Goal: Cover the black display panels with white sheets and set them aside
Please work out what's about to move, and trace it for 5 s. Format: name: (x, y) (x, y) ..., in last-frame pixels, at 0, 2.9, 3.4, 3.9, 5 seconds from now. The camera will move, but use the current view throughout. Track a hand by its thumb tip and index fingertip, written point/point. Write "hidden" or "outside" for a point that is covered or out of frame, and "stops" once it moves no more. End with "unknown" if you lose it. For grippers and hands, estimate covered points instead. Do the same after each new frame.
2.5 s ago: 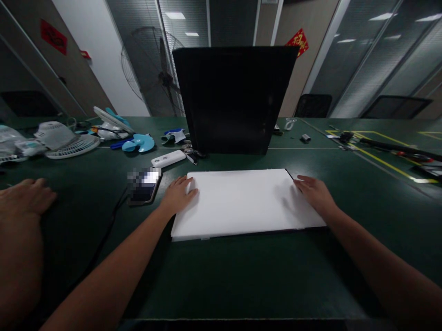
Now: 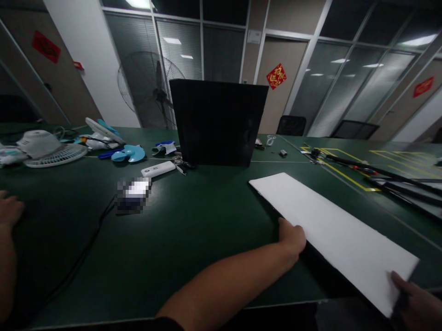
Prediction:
black display panel: hidden (218, 222) (223, 206) stops
matte white sheet: (326, 230) (331, 204) (255, 207) (231, 206) (229, 205)
glossy white sheet: hidden (336, 210) (336, 210) (336, 210) (331, 199)
left hand: (304, 229)/(293, 217) (220, 239)/(213, 235) (262, 257)/(270, 260) (204, 203)/(204, 193) (192, 205)/(189, 196)

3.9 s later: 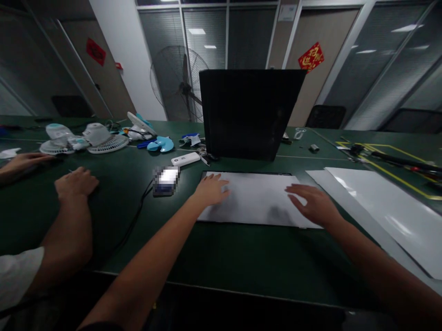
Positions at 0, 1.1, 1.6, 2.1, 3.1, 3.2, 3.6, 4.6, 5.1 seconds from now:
glossy white sheet: (394, 211) (375, 202) (372, 200) (335, 198) (254, 194) (251, 195) (248, 196) stops
translucent white sheet: hidden hidden hidden hidden (345, 197) (345, 197) (345, 197) (345, 197) (370, 207)
left hand: (229, 192)/(229, 183) (216, 193)/(213, 185) (216, 190)/(214, 184) (213, 191)/(213, 183) (208, 183)/(206, 174) (208, 186)/(208, 176) (203, 186)/(208, 177) (201, 184)/(207, 177) (212, 189)/(211, 181)
right hand: (292, 196)/(287, 191) (332, 189)/(349, 193) (330, 188)/(338, 190) unknown

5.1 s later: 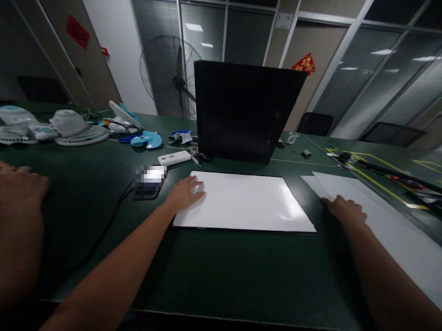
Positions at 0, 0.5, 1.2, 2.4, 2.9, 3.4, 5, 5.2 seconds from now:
translucent white sheet: (381, 222) (377, 223) hidden (253, 203) (244, 212) (240, 200) stops
translucent white sheet: (368, 228) (368, 228) (368, 228) (368, 228) (368, 228) (368, 228) hidden (274, 201)
left hand: (204, 193)/(202, 183) (204, 193)/(202, 184) (204, 193)/(202, 183) (198, 183)/(198, 179) (200, 186)/(198, 179) (200, 187)/(198, 178) (199, 189)/(198, 182) (198, 184)/(198, 181)
right hand: (324, 196)/(337, 202) (328, 200)/(327, 201) unknown

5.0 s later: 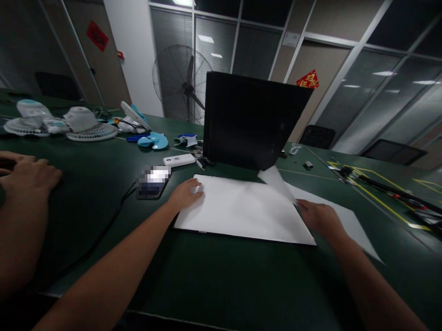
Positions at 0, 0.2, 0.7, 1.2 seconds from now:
translucent white sheet: hidden (281, 209) (256, 210) (244, 209)
left hand: (202, 193)/(201, 185) (201, 188)/(201, 185) (204, 195)/(202, 184) (192, 193)/(201, 184)

